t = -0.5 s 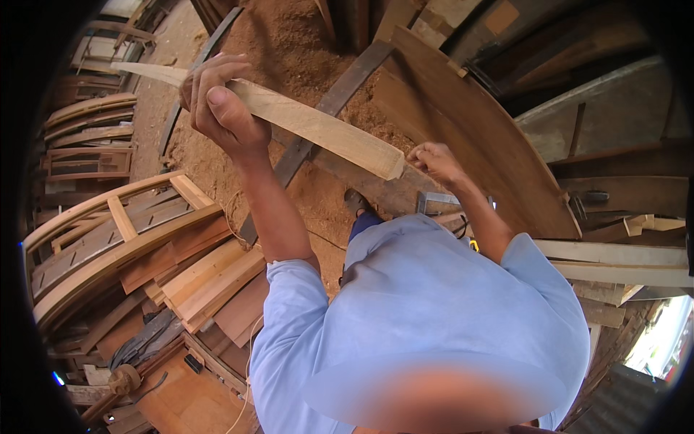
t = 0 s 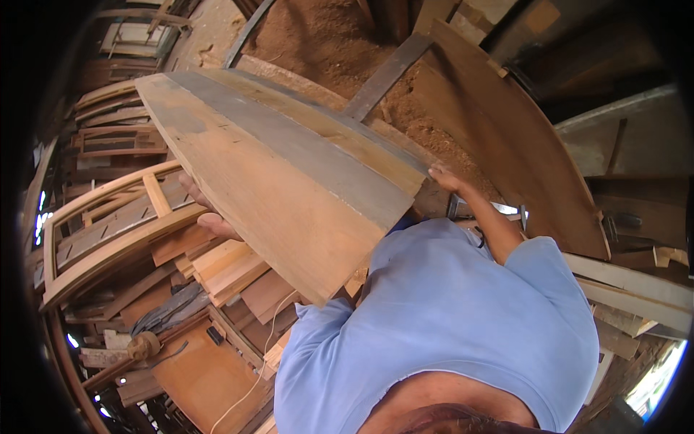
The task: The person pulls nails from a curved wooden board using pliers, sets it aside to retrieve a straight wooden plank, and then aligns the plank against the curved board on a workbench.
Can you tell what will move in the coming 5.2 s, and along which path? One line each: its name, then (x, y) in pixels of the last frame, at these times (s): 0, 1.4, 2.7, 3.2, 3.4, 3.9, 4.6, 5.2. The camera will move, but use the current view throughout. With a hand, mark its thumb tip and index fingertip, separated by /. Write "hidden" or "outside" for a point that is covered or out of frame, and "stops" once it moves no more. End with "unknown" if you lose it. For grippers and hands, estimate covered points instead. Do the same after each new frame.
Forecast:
wide wooden panel with grey and tan stripes: (291, 157) (310, 178) (302, 178) (309, 179) (299, 187) (296, 161) (322, 115) (335, 89)
left hand: (199, 196)/(210, 162) (307, 260)/(320, 257) (309, 261)/(318, 260) (302, 260)/(308, 256) (275, 270)/(282, 258) (214, 201)/(226, 178) (230, 81)/(264, 71) (262, 36)/(291, 26)
right hand: (430, 169)/(434, 163) (436, 159)/(451, 142) (408, 134)/(423, 131) (432, 145)/(441, 130) (426, 151)/(432, 141) (421, 144)/(426, 149) (439, 195)/(440, 186) (440, 205)/(445, 194)

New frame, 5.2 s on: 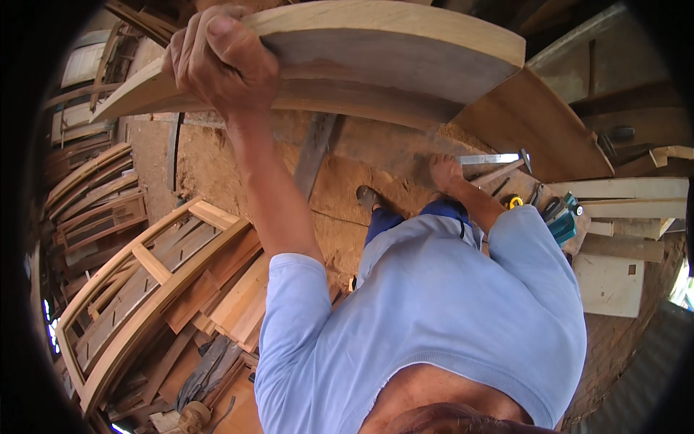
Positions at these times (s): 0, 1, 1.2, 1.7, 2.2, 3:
wide wooden panel with grey and tan stripes: (325, 67) (261, 103) (271, 105) (249, 102) (288, 60) (257, 50)
left hand: (219, 20)/(248, 11) (162, 17)/(171, 18) (157, 20)/(168, 19) (158, 28)/(162, 23) (183, 179)/(171, 169) (270, 270)/(274, 267)
right hand: (440, 175)/(440, 163) (371, 173)/(376, 171) (334, 172)/(342, 170) unknown

